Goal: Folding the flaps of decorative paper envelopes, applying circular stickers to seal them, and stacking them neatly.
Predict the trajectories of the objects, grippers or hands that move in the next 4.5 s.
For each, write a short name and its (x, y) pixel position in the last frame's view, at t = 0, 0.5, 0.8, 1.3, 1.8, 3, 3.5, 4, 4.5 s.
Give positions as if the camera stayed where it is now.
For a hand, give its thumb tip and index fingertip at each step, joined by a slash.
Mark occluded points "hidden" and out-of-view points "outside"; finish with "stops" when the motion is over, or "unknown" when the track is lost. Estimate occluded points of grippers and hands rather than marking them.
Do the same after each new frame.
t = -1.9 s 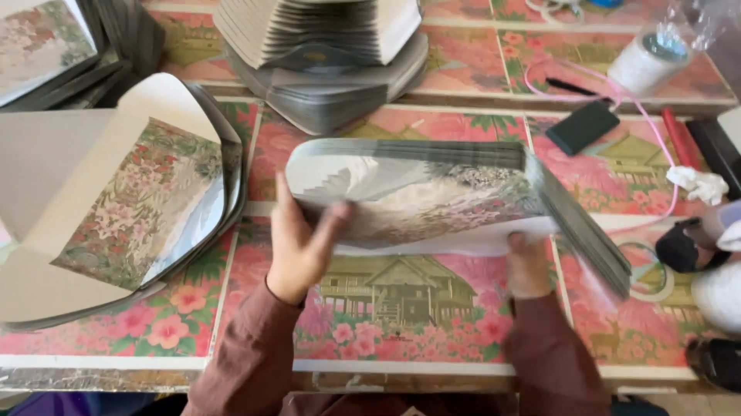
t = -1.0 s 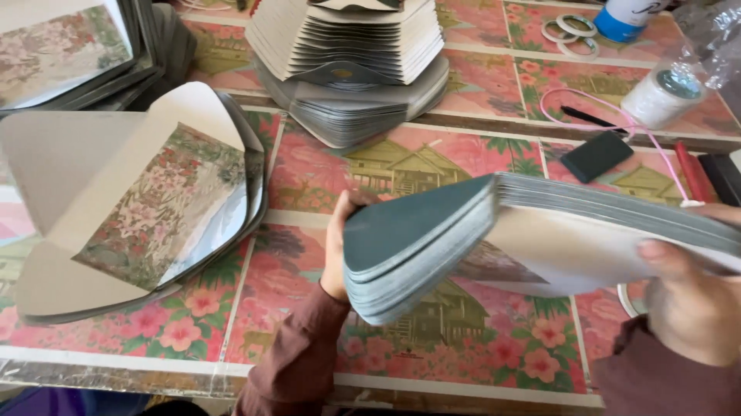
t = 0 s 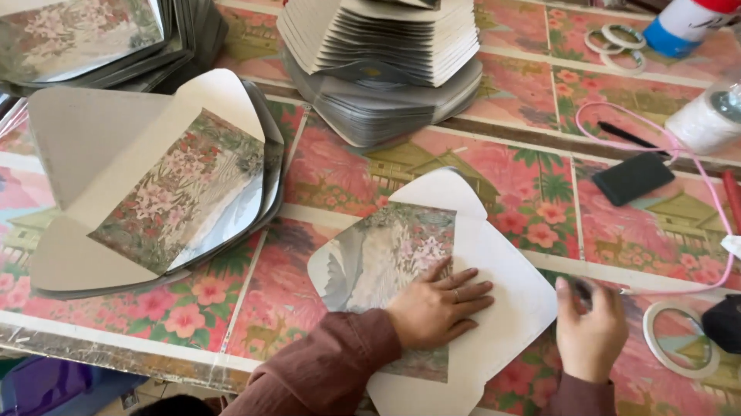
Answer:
stack of floral-lined envelope blanks: (434, 289) (434, 299) (429, 304) (428, 306) (422, 305) (431, 282) (439, 274) (441, 270) (430, 277)
left hand: (476, 324)/(491, 304) (471, 312)/(474, 305) (470, 307)/(470, 303) (467, 311)/(459, 311) (465, 309)/(459, 309) (478, 327)/(487, 313) (481, 331)/(493, 310) (464, 308)/(466, 304) (445, 272)/(426, 287)
right hand: (559, 286)/(570, 283) (542, 288)/(548, 279) (541, 286)/(546, 278) (544, 288)/(550, 280) (543, 292)/(551, 279) (539, 291)/(556, 269) (556, 292)/(554, 274) (481, 263)/(492, 236) (499, 239)/(493, 231)

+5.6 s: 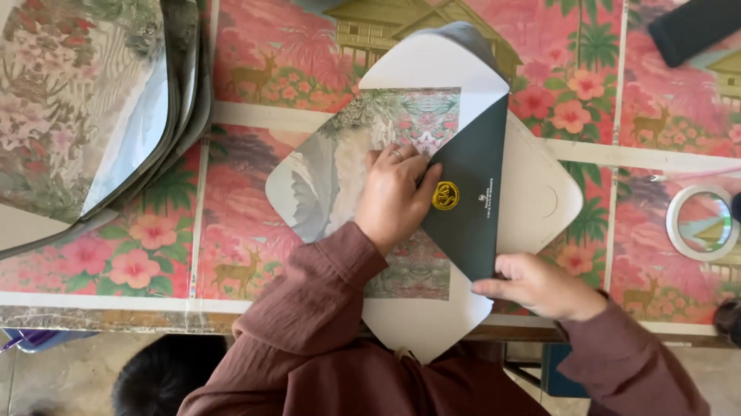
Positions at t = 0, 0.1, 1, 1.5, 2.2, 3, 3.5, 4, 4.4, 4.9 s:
stack of floral-lined envelope blanks: (423, 196) (430, 192) (561, 210) (561, 210) (561, 210) (561, 210) (522, 217) (530, 207) (544, 169) (544, 169)
bunch of dark green floral-lined envelopes: hidden hidden (373, 188) (370, 179) (380, 189) (391, 186) (365, 188) (363, 186) (376, 189) (377, 188)
left hand: (440, 165)/(417, 186) (443, 167)/(417, 182) (493, 246)/(505, 216) (466, 220)/(460, 217) (440, 163)/(414, 184) (443, 164)/(417, 171) (458, 221)/(464, 228) (472, 229)/(482, 219) (458, 169)/(427, 170) (445, 160)/(422, 177)
right hand: (471, 286)/(482, 293) (471, 272)/(479, 282) (560, 187)/(574, 165) (489, 170)/(506, 127) (490, 146)/(481, 138) (488, 252)/(482, 252) (540, 189)/(566, 169) (551, 156)/(544, 121) (500, 144)/(498, 120) (507, 131)/(493, 122)

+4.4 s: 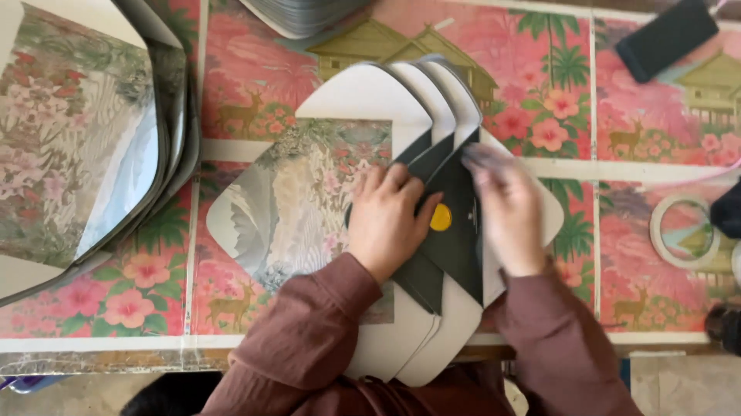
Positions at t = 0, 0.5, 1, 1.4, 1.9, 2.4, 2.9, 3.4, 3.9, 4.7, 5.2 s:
stack of floral-lined envelope blanks: (538, 214) (538, 214) (538, 214) (538, 214) (493, 256) (503, 235) (488, 248) (488, 248) (488, 248) (490, 228) (492, 228)
bunch of dark green floral-lined envelopes: (365, 220) (366, 218) (367, 212) (363, 216) (338, 216) (336, 217) (344, 224) (357, 217) (363, 223) (339, 212) (327, 215)
left hand: (442, 198)/(413, 200) (428, 190)/(408, 207) (424, 189)/(412, 205) (429, 196)/(410, 197) (441, 260)/(443, 264) (466, 264)/(482, 242) (444, 218)/(435, 218) (430, 194)/(411, 208) (427, 196)/(418, 204) (456, 260)/(462, 262) (459, 248)/(477, 235)
right hand: (481, 171)/(478, 149) (489, 157)/(474, 148) (483, 230)/(472, 228) (492, 287)/(486, 282) (531, 216)/(552, 195) (569, 205)/(567, 189) (473, 205)/(485, 166) (477, 152)/(475, 151) (471, 248)/(463, 247) (525, 213)/(552, 187) (588, 192)/(561, 166)

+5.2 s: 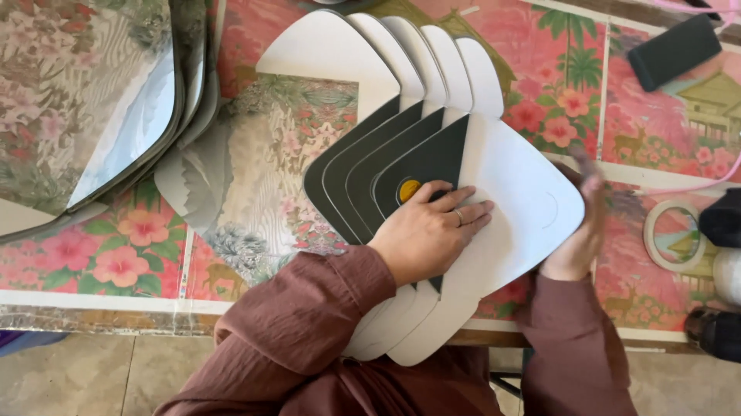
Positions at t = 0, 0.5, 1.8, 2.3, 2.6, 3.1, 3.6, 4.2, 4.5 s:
stack of floral-lined envelope blanks: (504, 208) (527, 201) (527, 201) (527, 201) (500, 217) (530, 215) (569, 186) stops
bunch of dark green floral-lined envelopes: (336, 185) (348, 184) (344, 187) (338, 178) (320, 177) (319, 179) (340, 187) stops
left hand: (467, 227)/(486, 216) (460, 178)/(428, 172) (443, 167)/(426, 178) (445, 191)/(457, 177) (451, 231)/(447, 240) (473, 236)/(490, 219) (457, 177)/(426, 176) (443, 161)/(423, 174) (440, 164)/(426, 174)
right hand: (604, 176)/(575, 152) (475, 168)/(482, 143) (465, 271)/(451, 266) (534, 217)/(549, 214) (533, 198)/(559, 182) (576, 164)/(552, 139) (494, 151)/(489, 128) (472, 188)/(464, 181) (469, 220)/(461, 220)

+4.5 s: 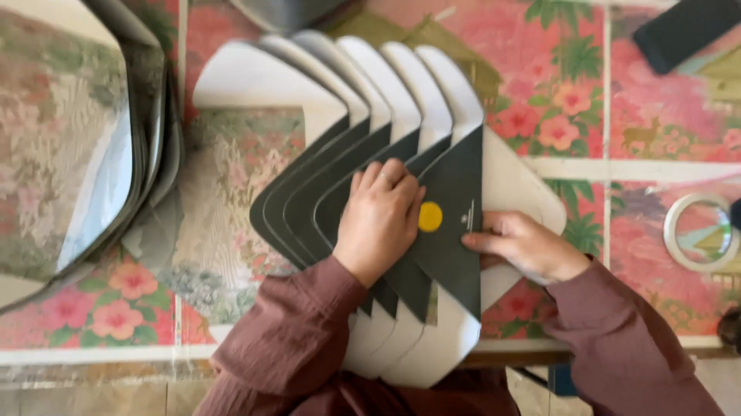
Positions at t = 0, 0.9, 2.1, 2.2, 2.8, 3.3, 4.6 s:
stack of floral-lined envelope blanks: (515, 196) (515, 196) (515, 196) (406, 214) (408, 218) (440, 196) (404, 222)
bunch of dark green floral-lined envelopes: (336, 214) (381, 208) (689, 105) stops
left hand: (420, 195)/(407, 205) (450, 332)/(475, 246) (470, 268)/(486, 244) (467, 266)/(482, 244) (450, 247)/(464, 225) (374, 82)/(349, 67) (461, 272)/(481, 234)
right hand: (458, 247)/(451, 246) (431, 302)/(475, 238) (534, 207)/(551, 190) (547, 205)/(556, 193) (544, 209)/(557, 187) (577, 230)/(620, 195) (532, 242)/(547, 229)

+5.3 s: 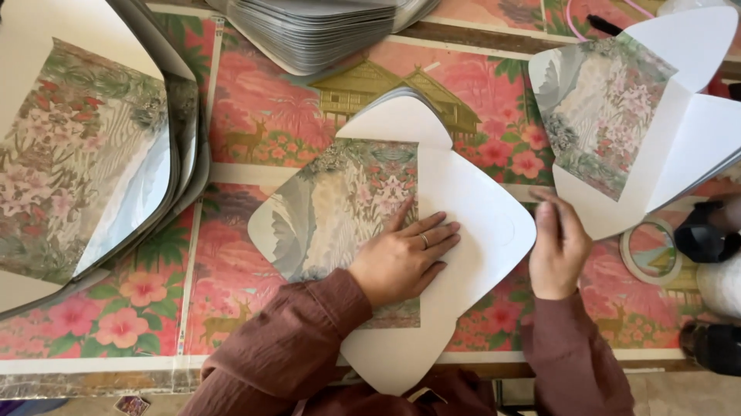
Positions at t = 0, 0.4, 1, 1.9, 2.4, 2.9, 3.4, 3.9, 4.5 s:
stack of floral-lined envelope blanks: (394, 237) (388, 230) (478, 227) (478, 227) (478, 227) (467, 233) (480, 207) stops
dark green floral-lined envelope: hidden hidden (385, 229) (381, 226) (372, 229) (340, 224) (338, 216) (338, 221) (335, 222)
dark green floral-lined envelope: hidden hidden hidden hidden hidden hidden (440, 215) (431, 230) (434, 230)
left hand: (443, 261)/(455, 239) (429, 245)/(435, 239) (411, 204)/(390, 218) (407, 201)/(390, 215) (411, 216)/(406, 202) (443, 269)/(463, 245) (435, 249)/(430, 241) (410, 202)/(384, 218) (407, 201)/(385, 218)
right hand: (534, 202)/(526, 193) (445, 199)/(455, 164) (453, 163)/(445, 159) (442, 271)/(451, 279) (504, 237)/(519, 226) (512, 212)/(514, 204) (459, 195)/(467, 163) (467, 160)/(457, 158) (449, 253)/(443, 250)

